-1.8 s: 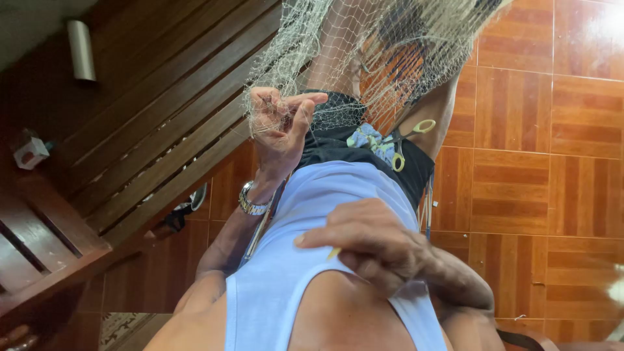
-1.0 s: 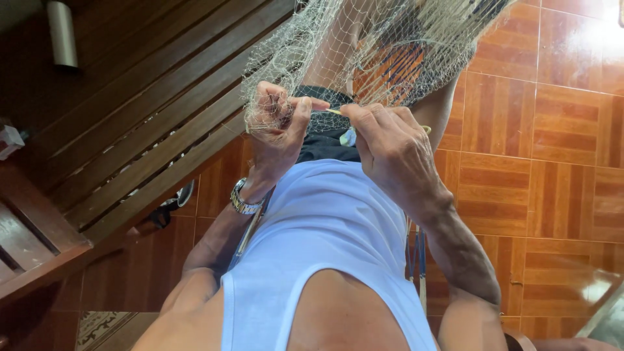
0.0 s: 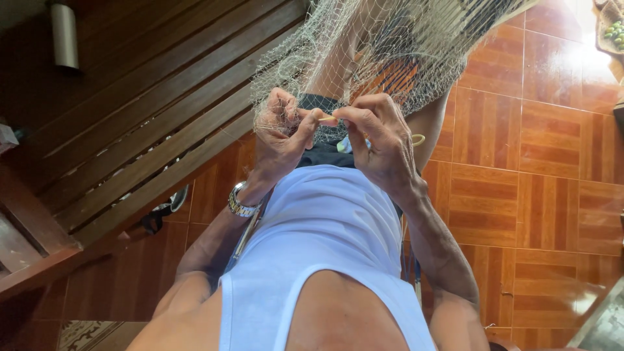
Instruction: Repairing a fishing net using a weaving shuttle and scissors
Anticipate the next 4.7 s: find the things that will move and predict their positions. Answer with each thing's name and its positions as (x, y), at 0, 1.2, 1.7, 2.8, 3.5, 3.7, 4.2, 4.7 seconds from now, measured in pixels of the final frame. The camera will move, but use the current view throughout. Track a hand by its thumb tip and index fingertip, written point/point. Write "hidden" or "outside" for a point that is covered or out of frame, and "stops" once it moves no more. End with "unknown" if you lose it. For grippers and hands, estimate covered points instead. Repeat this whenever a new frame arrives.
yellow weaving shuttle: (341, 121) (350, 209) (366, 178) (348, 185) (358, 191) (368, 191) (357, 193) (379, 174)
left hand: (320, 112)/(298, 119) (314, 116)/(297, 120) (311, 114)/(293, 116) (335, 121)/(303, 116) (334, 121)/(306, 115) (321, 117)/(298, 115) (336, 122)/(310, 117) (308, 113)/(288, 116)
right hand: (348, 116)/(335, 113) (346, 238)/(349, 226) (373, 175)/(361, 167) (333, 168)/(320, 164) (342, 171)/(329, 168) (351, 171)/(339, 169) (339, 173)/(326, 169) (357, 151)/(347, 145)

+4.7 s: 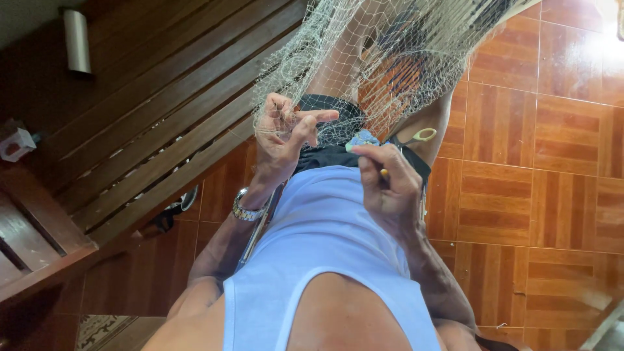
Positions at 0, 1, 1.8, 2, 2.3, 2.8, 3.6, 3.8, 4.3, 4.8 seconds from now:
white fishing net: (343, 64) (339, 65) (344, 67) (347, 65) (350, 64) (351, 66) (359, 76) (358, 77) (352, 73) (342, 80)
yellow weaving shuttle: (384, 177) (407, 200) (423, 188) (418, 180) (399, 148) (373, 136) (356, 176) (360, 168) (354, 171) (354, 171)
left hand: (313, 116)/(293, 119) (307, 113)/(289, 115) (307, 117)/(290, 115) (307, 116)/(290, 114) (310, 118)/(290, 116) (312, 116)/(296, 117) (324, 118)/(305, 119) (325, 117)/(308, 115) (318, 117)/(299, 118) (308, 115)/(292, 115)
right hand: (362, 155)/(352, 148) (410, 196)/(385, 166) (426, 191)/(417, 161) (420, 181)/(407, 162) (400, 150)/(387, 130) (376, 139)/(369, 130) (354, 182)/(349, 180) (367, 188)/(363, 184) (399, 167)/(411, 150) (400, 179)/(418, 154)

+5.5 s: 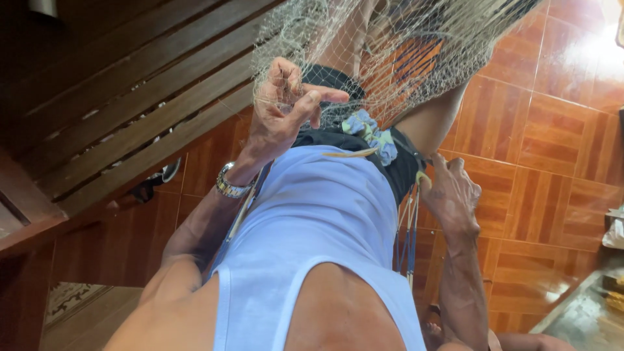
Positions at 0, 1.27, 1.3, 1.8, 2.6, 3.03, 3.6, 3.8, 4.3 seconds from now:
white fishing net: (349, 51) (349, 64) (350, 64) (359, 52) (364, 44) (360, 39) stops
yellow-handled scissors: (417, 159) (350, 149) (350, 149) (349, 147) (353, 158) (374, 148) (371, 144) stops
left hand: (314, 92)/(292, 92) (322, 99)/(297, 99) (323, 99)/(297, 100) (325, 106)/(309, 104) stops
right hand: (421, 177)/(430, 155) (351, 172)/(358, 151) (351, 172)/(357, 151) (345, 171)/(351, 146) (359, 191)/(357, 166) (382, 177)/(376, 150) (374, 172)/(370, 141) (374, 169)/(370, 138) (372, 166)/(368, 136)

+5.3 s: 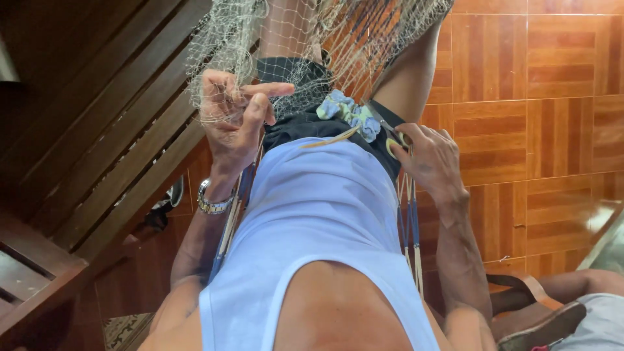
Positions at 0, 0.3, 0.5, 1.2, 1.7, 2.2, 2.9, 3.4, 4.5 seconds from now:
white fishing net: (288, 49) (289, 47) (291, 49) (285, 46) (269, 36) (265, 31) (284, 17) (290, 15) (288, 13)
yellow weaving shuttle: (332, 140) (332, 140) (332, 140) (332, 140) (329, 144) (438, 133) (507, 127) (401, 110) (318, 83)
yellow-handled scissors: (390, 132) (384, 131) (385, 128) (362, 112) stops
left hand: (263, 92)/(240, 97) (258, 94)/(236, 97) (259, 94)/(237, 97) (255, 94)/(231, 98) (230, 98)/(227, 97) (228, 94)/(228, 91) (250, 95)/(233, 101) (257, 94)/(234, 98) (255, 97)/(237, 97)
right hand: (391, 145)/(397, 130) (388, 153)/(392, 128) (394, 144)/(394, 127) (361, 123)/(361, 115) (334, 148)/(327, 143) (430, 142)/(426, 123) (498, 146)/(477, 124) (408, 129)/(383, 103) (320, 91)/(306, 82)

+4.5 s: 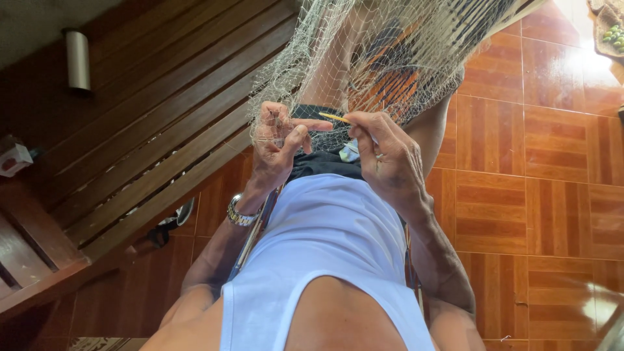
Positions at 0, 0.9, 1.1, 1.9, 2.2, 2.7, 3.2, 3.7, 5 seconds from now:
yellow weaving shuttle: (353, 123) (344, 123) (331, 131) (307, 209) (302, 216) (271, 220) (253, 222) (317, 183) (350, 135)
left hand: (300, 126)/(286, 124) (301, 129)/(287, 127) (307, 132)/(293, 129) (304, 129)/(289, 128) (302, 126)/(291, 124) (295, 123)/(292, 122) (307, 130)/(296, 119) (313, 125)/(294, 126) (315, 130)/(299, 129)
right hand: (356, 128)/(346, 119) (346, 126)/(337, 115) (328, 134)/(331, 114) (309, 226)/(294, 221) (307, 221)/(298, 211) (263, 225)/(249, 223) (245, 218)/(235, 217) (311, 186)/(300, 183) (353, 138)/(341, 133)

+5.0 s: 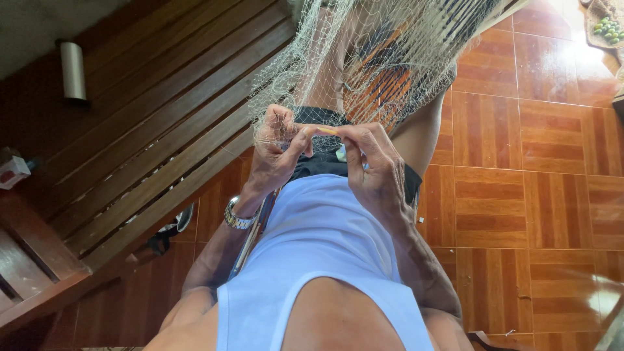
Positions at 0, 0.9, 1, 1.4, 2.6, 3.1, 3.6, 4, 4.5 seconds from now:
yellow weaving shuttle: (343, 135) (412, 165) (428, 174) (386, 157) (352, 187) (340, 186) (336, 185) (378, 186) (363, 152)
left hand: (308, 131)/(293, 130) (312, 134)/(297, 134) (312, 133)/(296, 134) (310, 132)/(295, 133) (310, 131)/(299, 136) (309, 132)/(299, 135) (321, 140)/(300, 132) (313, 131)/(297, 131) (308, 132)/(297, 132)
right hand: (346, 137)/(334, 132) (427, 190)/(424, 166) (445, 201)/(444, 182) (400, 145)/(386, 140) (336, 177)/(319, 153) (322, 171)/(310, 150) (319, 173)/(308, 155) (367, 175)/(352, 161) (360, 154)/(350, 139)

